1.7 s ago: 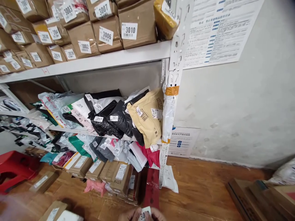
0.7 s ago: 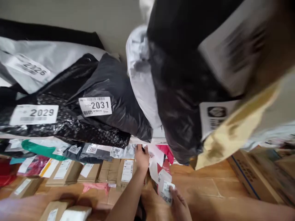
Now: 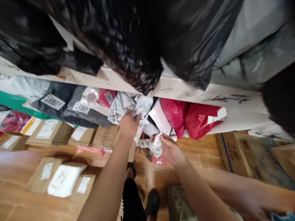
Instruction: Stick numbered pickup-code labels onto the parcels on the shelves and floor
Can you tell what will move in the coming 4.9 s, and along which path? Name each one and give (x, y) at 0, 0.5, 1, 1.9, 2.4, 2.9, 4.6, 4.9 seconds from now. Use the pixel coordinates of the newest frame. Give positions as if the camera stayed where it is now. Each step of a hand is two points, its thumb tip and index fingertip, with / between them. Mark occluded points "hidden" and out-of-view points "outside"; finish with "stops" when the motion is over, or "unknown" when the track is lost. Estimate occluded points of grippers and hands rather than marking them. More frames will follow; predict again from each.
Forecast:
strip of numbered labels: (156, 146) (149, 145) (129, 133) (131, 142) (132, 147) (152, 138) hidden (143, 135)
light grey plastic mailer: (144, 106) (138, 110) (141, 108) (141, 110) (141, 111) (139, 115) hidden (141, 104)
left hand: (142, 114)/(137, 110) (129, 114)/(128, 115) (124, 118)/(127, 108) unknown
right hand: (160, 136)/(158, 134) (153, 135)/(153, 135) (136, 116)/(133, 119) unknown

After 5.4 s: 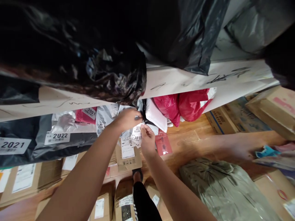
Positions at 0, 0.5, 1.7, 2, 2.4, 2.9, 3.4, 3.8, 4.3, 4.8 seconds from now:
strip of numbered labels: (136, 136) (136, 135) (135, 143) (138, 149) (150, 141) (154, 131) (155, 134) (144, 131) (142, 132) (144, 143)
light grey plastic mailer: (127, 109) (127, 109) (134, 106) (135, 110) (124, 113) (128, 104) (126, 108) (127, 105) stops
black plastic mailer: (143, 110) (143, 110) (143, 110) (143, 110) (143, 109) (142, 108) (148, 111) (147, 105) (144, 103) (145, 105)
left hand: (141, 119)/(142, 120) (138, 120)/(139, 121) (138, 117)/(137, 118) (138, 119)/(138, 110) (151, 118)/(150, 101) (137, 112)/(136, 102) (147, 108)/(148, 106) (149, 113)/(148, 107) (144, 114)/(143, 113) (145, 111)/(146, 94)
right hand: (141, 125)/(140, 129) (142, 123)/(143, 129) (139, 128)/(137, 129) (141, 142)/(140, 141) (150, 140)/(151, 139) (168, 117)/(161, 116) (157, 128)/(154, 124) (145, 122)/(145, 119) (146, 117)/(143, 119) (146, 128)/(148, 136)

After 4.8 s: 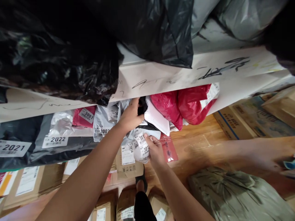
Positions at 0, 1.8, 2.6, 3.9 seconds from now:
strip of numbered labels: (142, 147) (181, 145) hidden (138, 143)
black plastic mailer: (142, 107) (142, 114) stops
white padded mailer: (157, 117) (164, 104) hidden (158, 119)
left hand: (143, 114)/(143, 96) (130, 119)/(133, 115) (131, 121)/(136, 116) (139, 127)/(139, 130)
right hand: (144, 132)/(146, 140) (194, 117)/(191, 126) unknown

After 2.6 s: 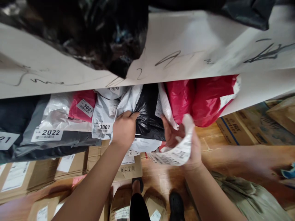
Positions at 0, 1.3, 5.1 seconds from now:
strip of numbered labels: hidden (141, 143) (146, 132)
light grey plastic mailer: (129, 104) (158, 107) (158, 107)
left hand: (134, 119)/(139, 113) (143, 126)/(143, 129) unknown

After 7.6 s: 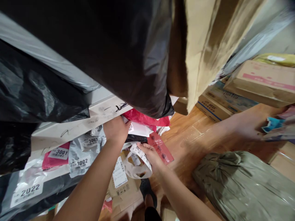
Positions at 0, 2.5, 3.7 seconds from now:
strip of numbered labels: (138, 161) (154, 162) (166, 149)
white padded mailer: (140, 129) (148, 130) (148, 130)
left hand: (130, 119)/(122, 116) (130, 115)/(124, 106) (164, 143)/(163, 148)
right hand: (138, 140)/(141, 149) (160, 155)/(160, 167) (172, 139)/(170, 139)

